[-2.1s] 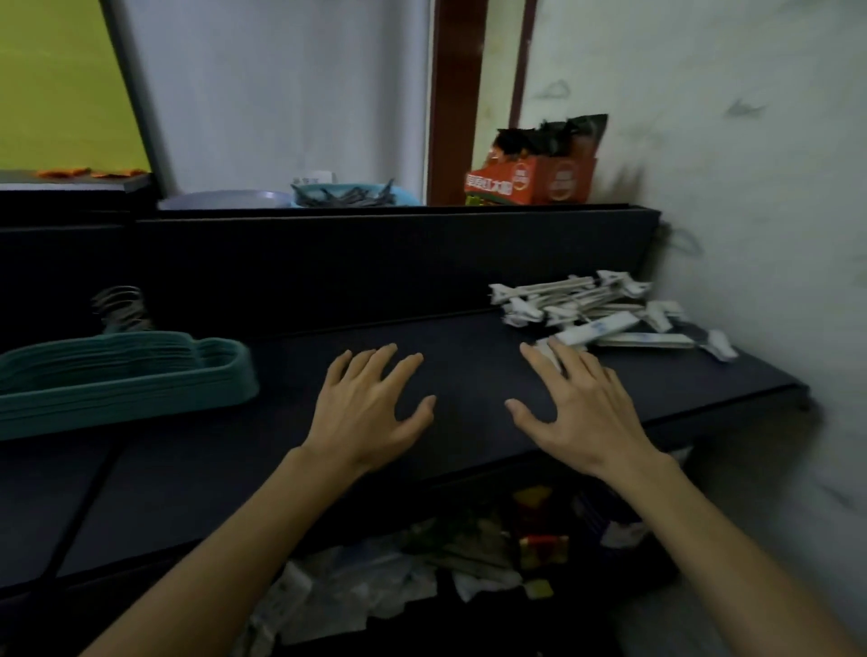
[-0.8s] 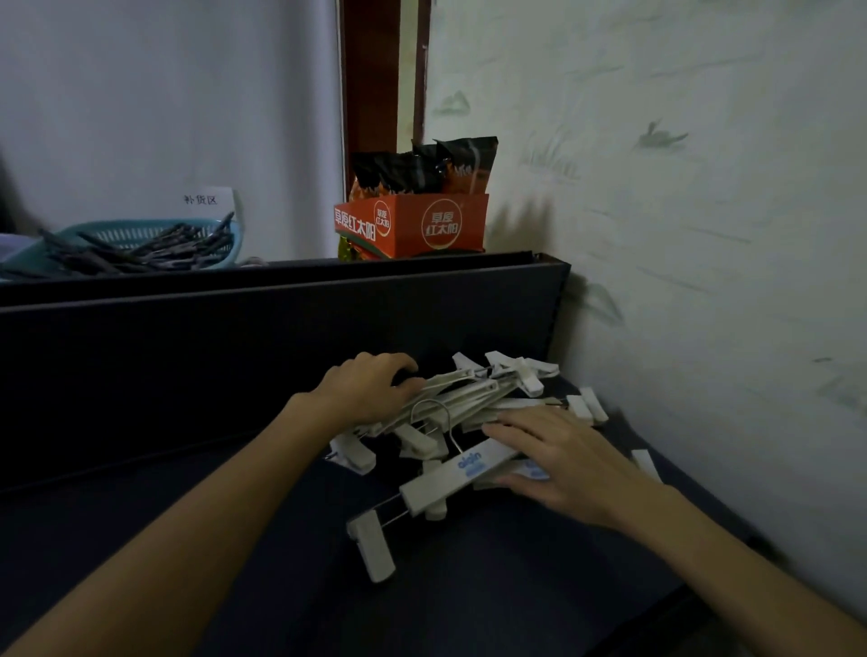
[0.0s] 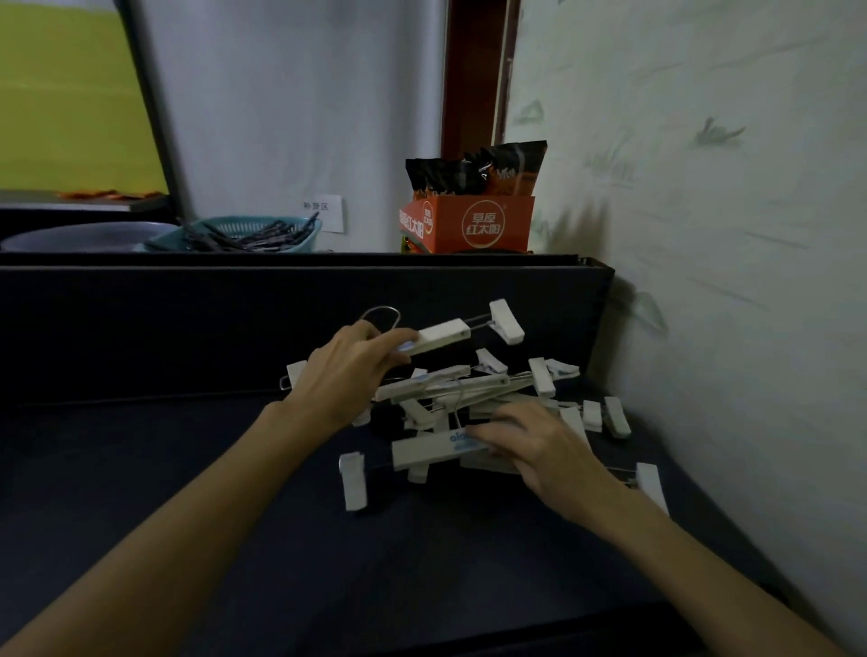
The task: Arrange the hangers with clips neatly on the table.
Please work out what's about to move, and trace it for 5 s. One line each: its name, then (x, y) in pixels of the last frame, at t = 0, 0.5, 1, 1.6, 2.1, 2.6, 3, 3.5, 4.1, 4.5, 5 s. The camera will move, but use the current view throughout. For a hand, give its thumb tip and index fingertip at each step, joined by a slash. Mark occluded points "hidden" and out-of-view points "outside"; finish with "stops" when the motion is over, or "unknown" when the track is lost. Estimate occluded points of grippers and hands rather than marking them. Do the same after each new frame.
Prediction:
white clip hanger: (400, 347) (247, 388) (108, 441) (155, 430) stops
white clip hanger: (465, 442) (438, 436) (305, 393) (287, 403) (281, 418) (186, 479) (140, 481) (128, 474) (134, 476) (148, 462) (130, 466)
left hand: (401, 352)/(415, 330) (251, 400)/(265, 366) (102, 450)/(129, 416) (149, 434)/(178, 413) (146, 436)/(175, 408) outside/(17, 429) outside outside outside outside outside
right hand: (498, 444)/(471, 424) (484, 446)/(446, 414) (352, 403)/(317, 373) (323, 426)/(290, 388) (304, 437)/(298, 403) (216, 495)/(182, 464) (157, 491)/(137, 466) (135, 485)/(127, 459) (145, 486)/(132, 462) (155, 470)/(145, 448) (132, 487)/(138, 437)

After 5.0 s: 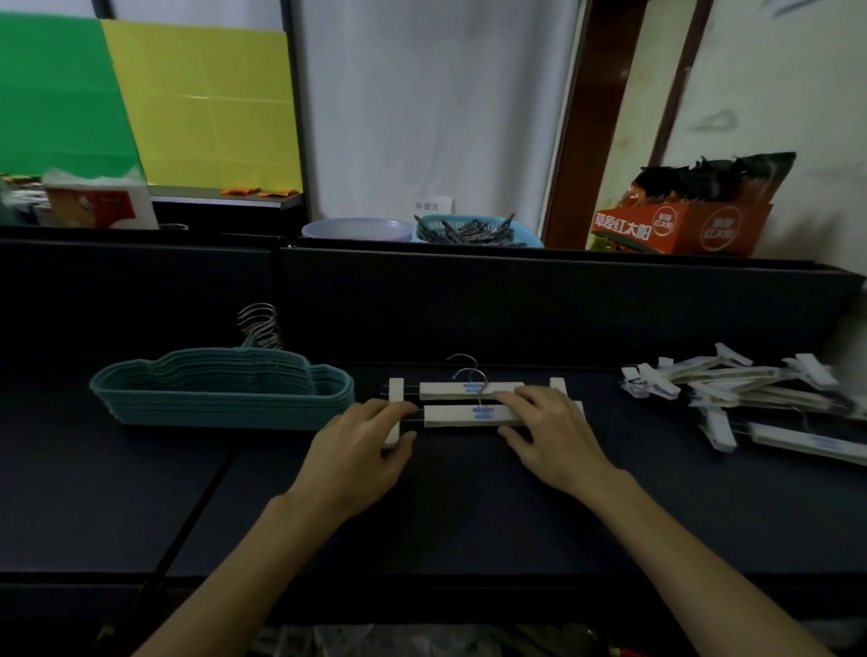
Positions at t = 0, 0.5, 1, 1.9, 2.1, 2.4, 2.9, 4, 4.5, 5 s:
white clip hanger: hidden (698, 367) (698, 367) (686, 366) (696, 360) (696, 331) (616, 326) (585, 346) (506, 421) (475, 474)
white clip hanger: hidden hidden (698, 377) (698, 377) (698, 377) (698, 377) (685, 379) (711, 379) (672, 361) (673, 410)
left hand: (415, 434)/(417, 400) (547, 436)/(543, 397) (669, 372)/(652, 344) (699, 363)/(694, 352) (703, 360)/(703, 344) (699, 338)/(699, 314) (616, 343)/(624, 315) (585, 363)/(585, 328) (501, 439)/(514, 397) (478, 476)/(493, 438)
right hand: (503, 430)/(496, 391) (669, 442)/(675, 394) (816, 387)/(807, 351) (843, 371)/(830, 339) (842, 370)/(828, 338) (819, 360)/(800, 338) (716, 373)/(696, 352) (746, 389)/(732, 361) (693, 374)/(682, 344) (678, 429)/(666, 393)

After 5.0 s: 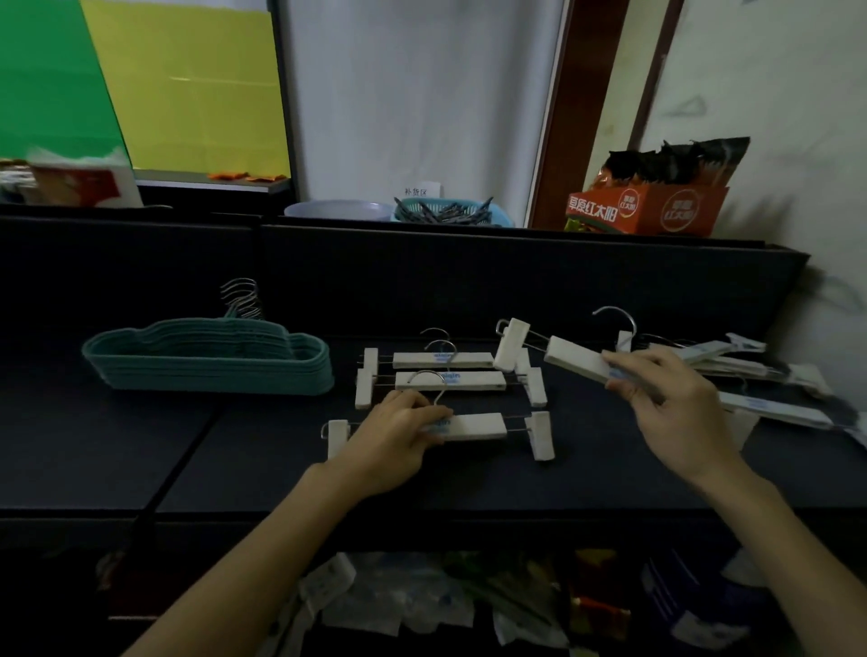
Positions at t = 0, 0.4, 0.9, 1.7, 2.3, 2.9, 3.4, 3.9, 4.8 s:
white clip hanger: (436, 428) (443, 422) (449, 409) stops
white clip hanger: (616, 371) (628, 370) (619, 364) (612, 396) (469, 452) (453, 441) stops
left hand: (439, 429)/(454, 396) (450, 423)/(463, 394) (456, 413)/(469, 387) (452, 414)/(464, 376) (317, 407)/(330, 378) (316, 408)/(331, 378) (358, 407)/(364, 377) (524, 389)/(528, 362) (639, 338)/(637, 319)
right hand: (614, 385)/(604, 353) (624, 383)/(616, 350) (619, 374)/(607, 344) (610, 408)/(597, 377) (465, 463)/(450, 438) (443, 446)/(433, 427) (451, 446)/(448, 402) (649, 407)/(654, 370) (714, 355)/(694, 339)

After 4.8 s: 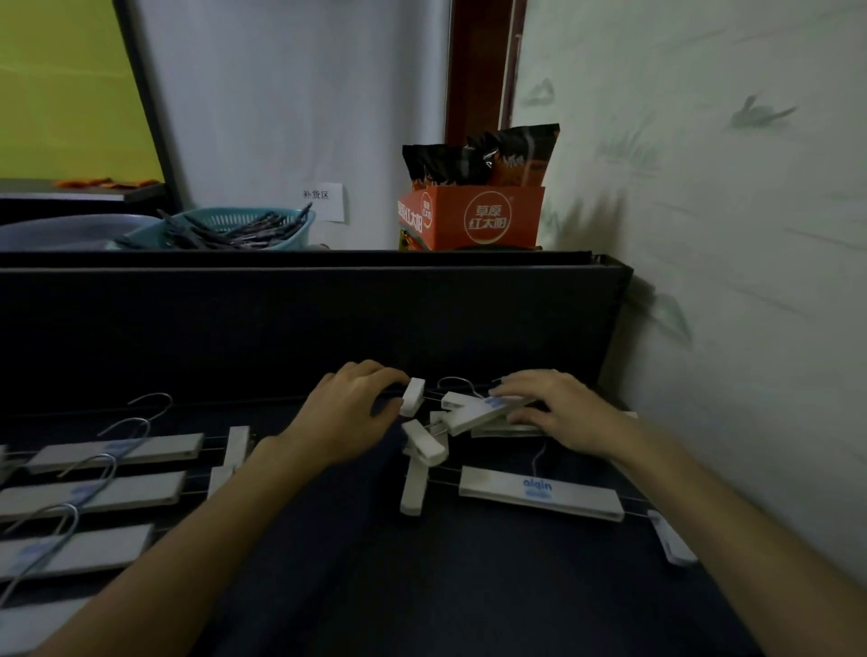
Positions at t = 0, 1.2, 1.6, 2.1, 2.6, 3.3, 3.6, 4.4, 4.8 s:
white clip hanger: (490, 408) (626, 365) (647, 366) (663, 357) (640, 327) (515, 335) (539, 339) (560, 389) (565, 378)
white clip hanger: (494, 409) (518, 422) (542, 432) (554, 434) (514, 385) (373, 400) (380, 404) (404, 433) (397, 432)
left hand: (400, 399)/(408, 369) (511, 439)/(531, 411) (541, 442)/(561, 421) (552, 445)/(571, 424) (500, 398)/(521, 363) (374, 406)/(385, 370) (380, 413)/(399, 373) (407, 439)/(418, 407) (399, 443)/(408, 405)
right hand: (507, 412)/(488, 389) (632, 376)/(611, 345) (652, 374)/(631, 345) (666, 374)/(647, 337) (646, 344)/(631, 305) (519, 349)/(496, 314) (541, 355)/(518, 318) (567, 403)/(542, 372) (572, 392)/(552, 362)

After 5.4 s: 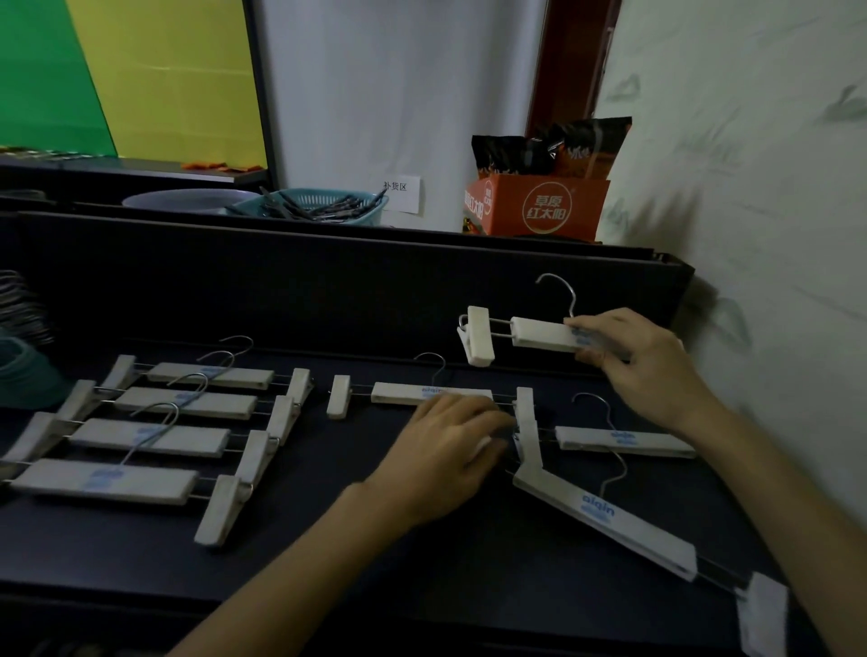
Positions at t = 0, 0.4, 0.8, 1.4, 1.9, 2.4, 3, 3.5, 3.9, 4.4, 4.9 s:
white clip hanger: (578, 339) (512, 368) (424, 404) (423, 410) (426, 421) stops
white clip hanger: (599, 516) (596, 515) (549, 535) (529, 545) (536, 549) (514, 538) (496, 527) (476, 533) (416, 575) (227, 610) (158, 562)
white clip hanger: (625, 442) (625, 442) (625, 442) (625, 442) (625, 442) (625, 442) (623, 446) (652, 467) (651, 508) (556, 519) (424, 488)
left hand: (504, 444)/(520, 410) (571, 514)/(586, 482) (527, 536)/(546, 506) (497, 552)/(520, 519) (526, 566)/(537, 519) (522, 561)/(538, 518) (524, 571)/(533, 509) (496, 569)/(512, 515) (425, 628)/(451, 552) outside/(265, 580) (149, 608)/(195, 531)
right hand: (582, 353)/(566, 319) (509, 376)/(493, 342) (418, 404)/(409, 370) (413, 411)/(413, 380) (510, 396)/(509, 352) (663, 475)/(656, 436) (614, 456)/(596, 422) (649, 471)/(622, 445) (651, 520)/(621, 483) (540, 540)/(539, 487) (400, 500)/(404, 458)

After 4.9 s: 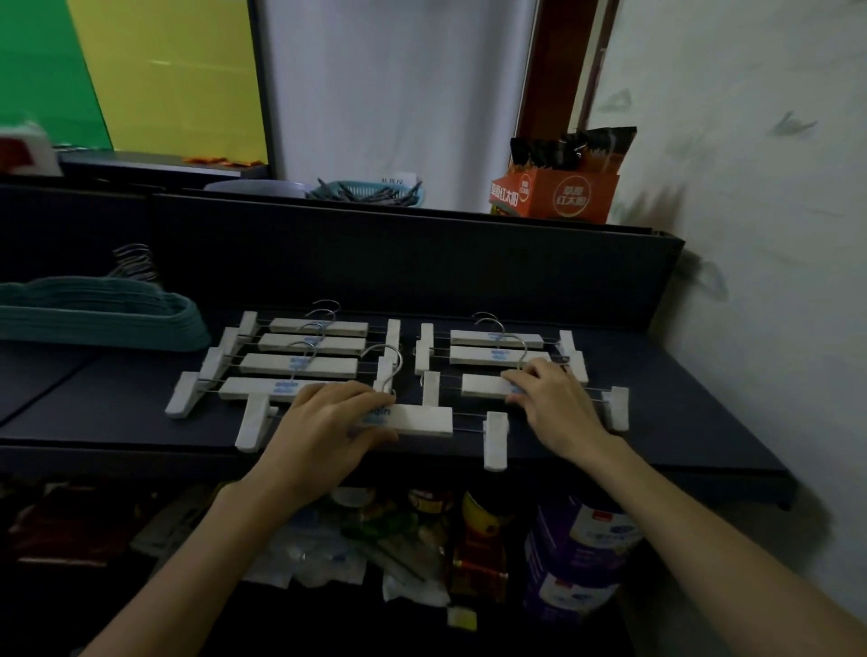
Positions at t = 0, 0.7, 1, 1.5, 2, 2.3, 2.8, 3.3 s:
white clip hanger: (375, 416) (385, 401) (391, 406) (490, 439) (532, 412) (513, 416) (504, 405) (506, 402)
white clip hanger: (516, 387) (497, 381) stops
left hand: (391, 431)/(390, 401) (400, 414)/(396, 387) (406, 420)/(404, 393) (511, 452)/(506, 415) (553, 419)/(550, 389) (529, 420)/(525, 391) (517, 414)/(513, 382) (487, 390)/(468, 361)
right hand: (506, 392)/(501, 367) (487, 382)/(482, 362) (483, 385)/(481, 352) (621, 393)/(627, 359) (668, 371)/(669, 346) (630, 355)/(626, 330) (633, 351)/(629, 322) (585, 352)/(582, 323)

